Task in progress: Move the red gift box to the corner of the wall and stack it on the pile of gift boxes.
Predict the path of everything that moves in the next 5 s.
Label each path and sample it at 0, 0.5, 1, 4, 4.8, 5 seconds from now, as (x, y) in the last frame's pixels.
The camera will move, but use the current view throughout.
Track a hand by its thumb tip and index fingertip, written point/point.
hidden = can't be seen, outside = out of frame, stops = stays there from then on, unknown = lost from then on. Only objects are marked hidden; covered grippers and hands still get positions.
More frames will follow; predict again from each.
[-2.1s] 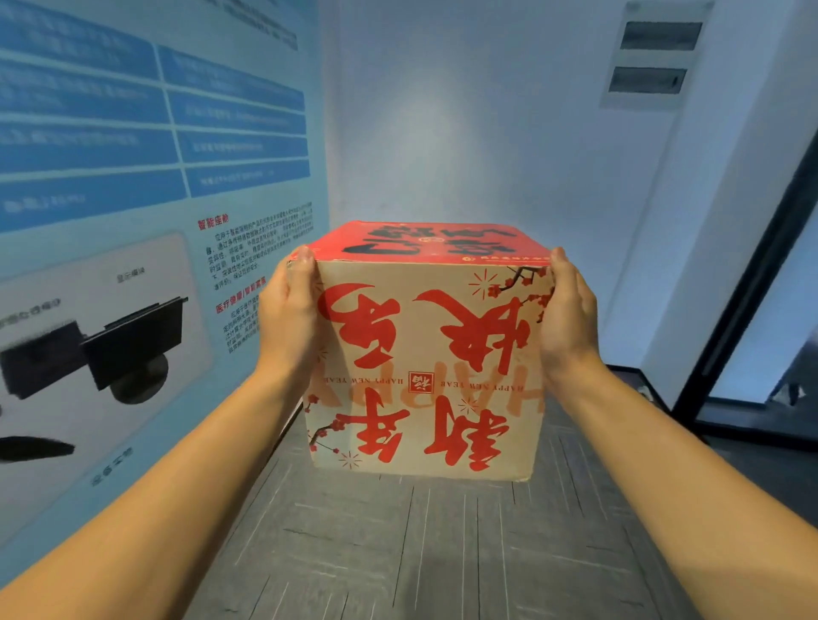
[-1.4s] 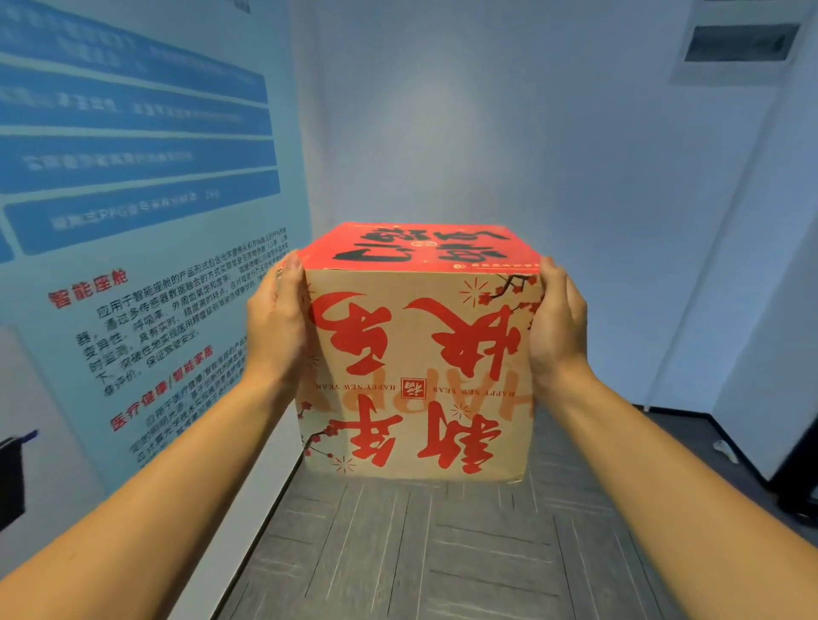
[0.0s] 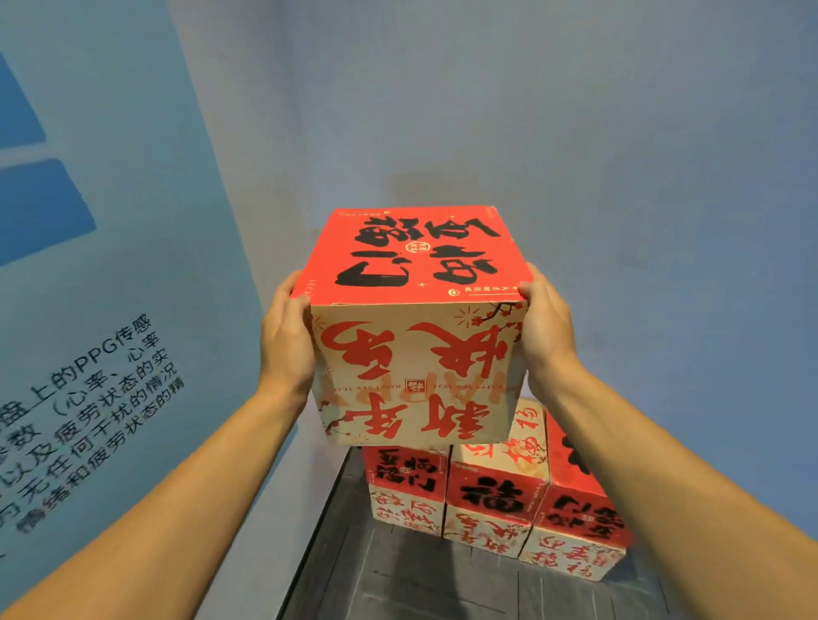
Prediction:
red and beige gift box with black calligraphy: (414, 325) (410, 307) (417, 338) stops
left hand: (303, 293)/(317, 271) (341, 309)/(346, 292) (363, 355)/(365, 336) (386, 326)/(378, 321) (444, 158)/(454, 160) (448, 166)/(461, 169)
right hand: (532, 285)/(496, 282) (479, 300)/(472, 286) (474, 341)/(469, 329) (460, 334)/(465, 331) (551, 167)/(535, 172) (551, 174)/(538, 180)

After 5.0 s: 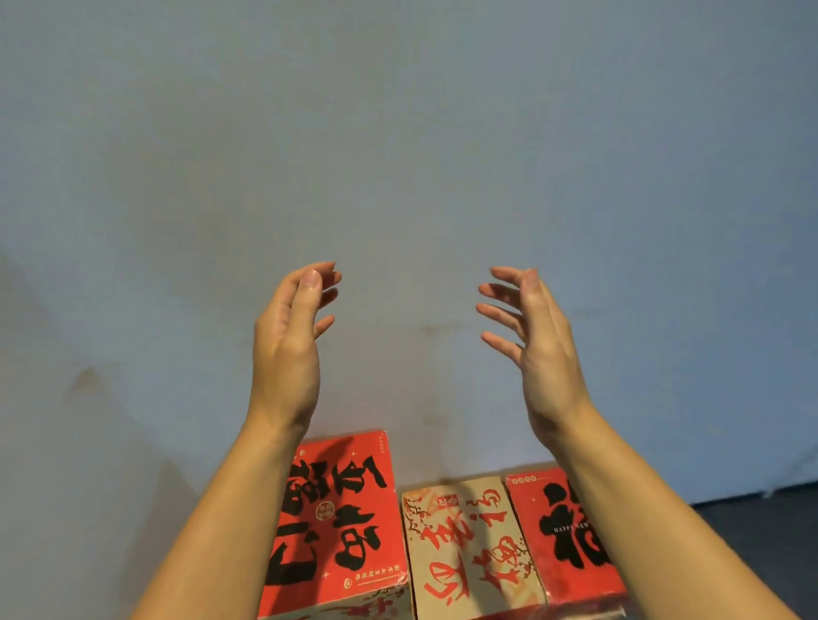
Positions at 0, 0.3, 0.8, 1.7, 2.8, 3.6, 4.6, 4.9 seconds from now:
left hand: (309, 277)/(337, 267) (400, 284)/(425, 280) outside unknown
right hand: (531, 276)/(491, 271) (592, 324)/(558, 311) unknown

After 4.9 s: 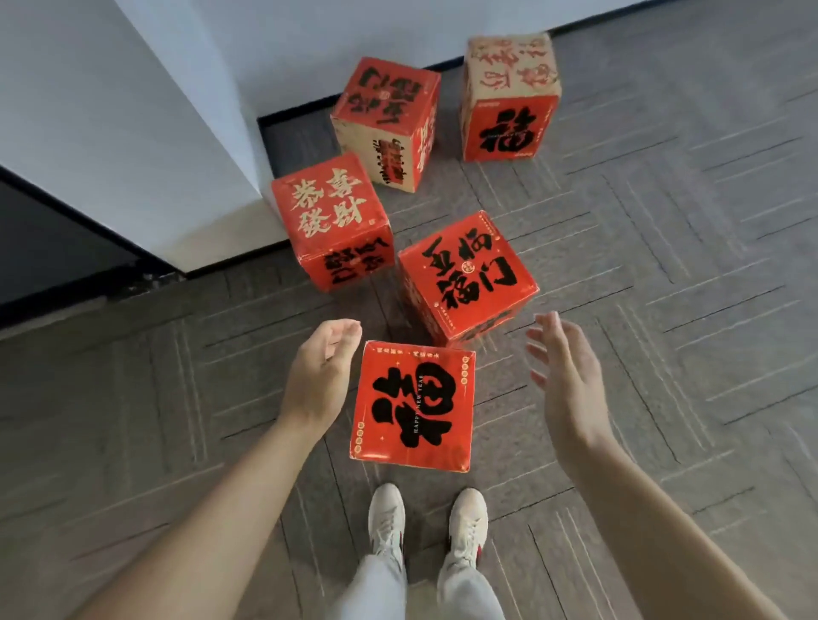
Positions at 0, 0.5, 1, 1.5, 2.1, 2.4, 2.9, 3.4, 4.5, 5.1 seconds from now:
red gift box with gold lettering and black Fu character: (415, 405) (416, 409) (412, 411) (366, 340) hidden hidden hidden hidden hidden hidden
left hand: (356, 321)/(365, 323) (369, 347)/(361, 350) (359, 361)/(354, 359) (212, 263)/(218, 260) unknown
right hand: (557, 311)/(531, 312) (462, 348)/(482, 349) (454, 354)/(463, 361) (455, 218)/(477, 234) unknown

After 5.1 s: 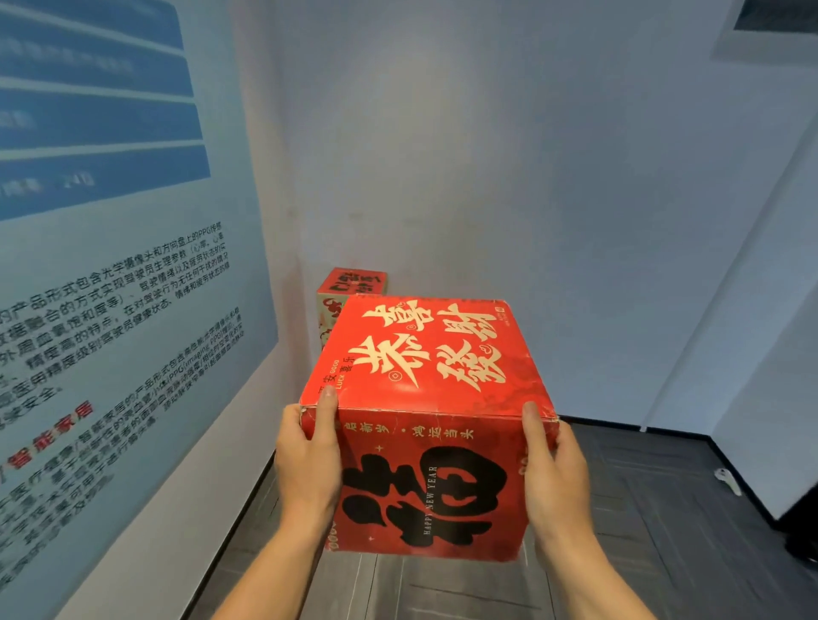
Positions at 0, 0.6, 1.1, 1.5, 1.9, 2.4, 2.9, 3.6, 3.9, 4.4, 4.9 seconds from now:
red gift box with gold lettering and black Fu character: (429, 424) (420, 271) (413, 251) (414, 260) (412, 272) (411, 286) stops
left hand: (327, 386)/(332, 405) (373, 263)/(375, 272) (381, 247)/(382, 252) (385, 258)/(384, 264) (387, 270)/(387, 277) (386, 289)/(385, 293) (389, 295)/(388, 298) (389, 298)/(381, 316) (390, 296)/(387, 309) stops
right hand: (531, 401)/(515, 405) (468, 264)/(466, 279) (449, 253)/(448, 262) (442, 265)/(442, 271) (438, 280)/(438, 284) (437, 300)/(437, 301) stops

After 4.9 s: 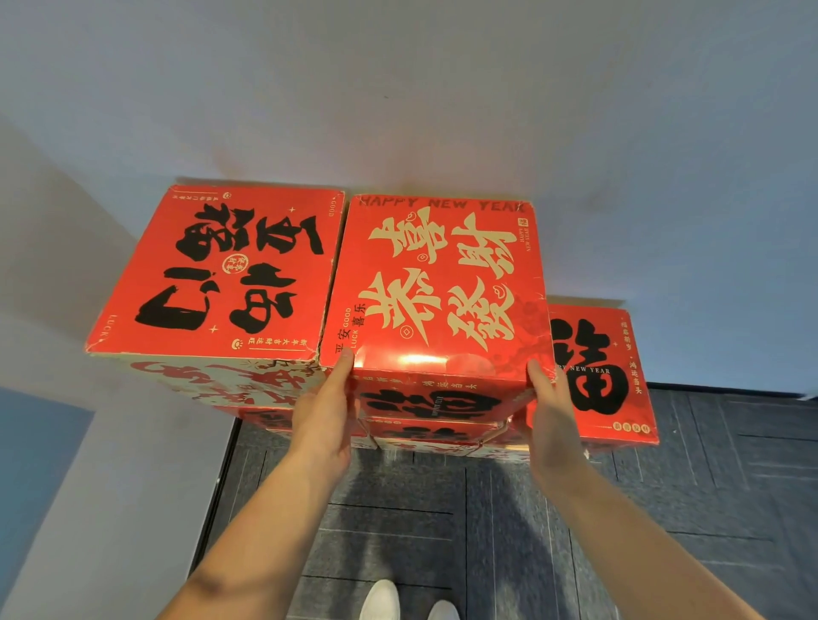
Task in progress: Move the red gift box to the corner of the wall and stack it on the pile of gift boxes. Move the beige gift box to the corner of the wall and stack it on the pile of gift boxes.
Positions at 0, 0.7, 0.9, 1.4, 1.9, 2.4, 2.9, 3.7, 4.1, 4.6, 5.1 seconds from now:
red gift box with gold lettering and black Fu character: (437, 307) (521, 348) (521, 348) (521, 348) hidden hidden hidden hidden hidden hidden hidden
left hand: (353, 351)/(358, 367) outside/(286, 21) unknown
right hand: (528, 359)/(523, 353) outside unknown

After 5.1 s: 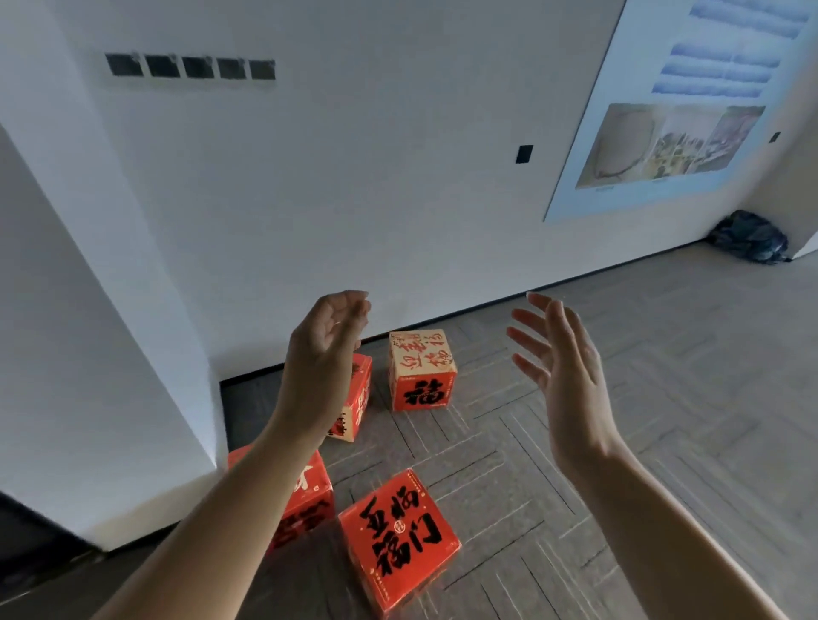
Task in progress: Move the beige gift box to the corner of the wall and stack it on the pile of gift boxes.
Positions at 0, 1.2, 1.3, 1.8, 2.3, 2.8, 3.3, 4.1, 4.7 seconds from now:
beige and red gift box with plum blossom print: (397, 537) (397, 537) (397, 537) (401, 549) (416, 491) (421, 333) (380, 233) hidden hidden
left hand: (359, 299)/(367, 293) (360, 447)/(357, 448) (353, 459)/(352, 458) (345, 502)/(341, 516) (354, 454)/(359, 458) (365, 292)/(361, 309) (245, 182)/(239, 189) unknown
right hand: (556, 305)/(527, 292) (420, 394)/(416, 400) (411, 413)/(409, 418) (399, 470)/(413, 466) (423, 410)/(431, 415) (466, 253)/(461, 271) (444, 128)/(405, 152) outside unknown

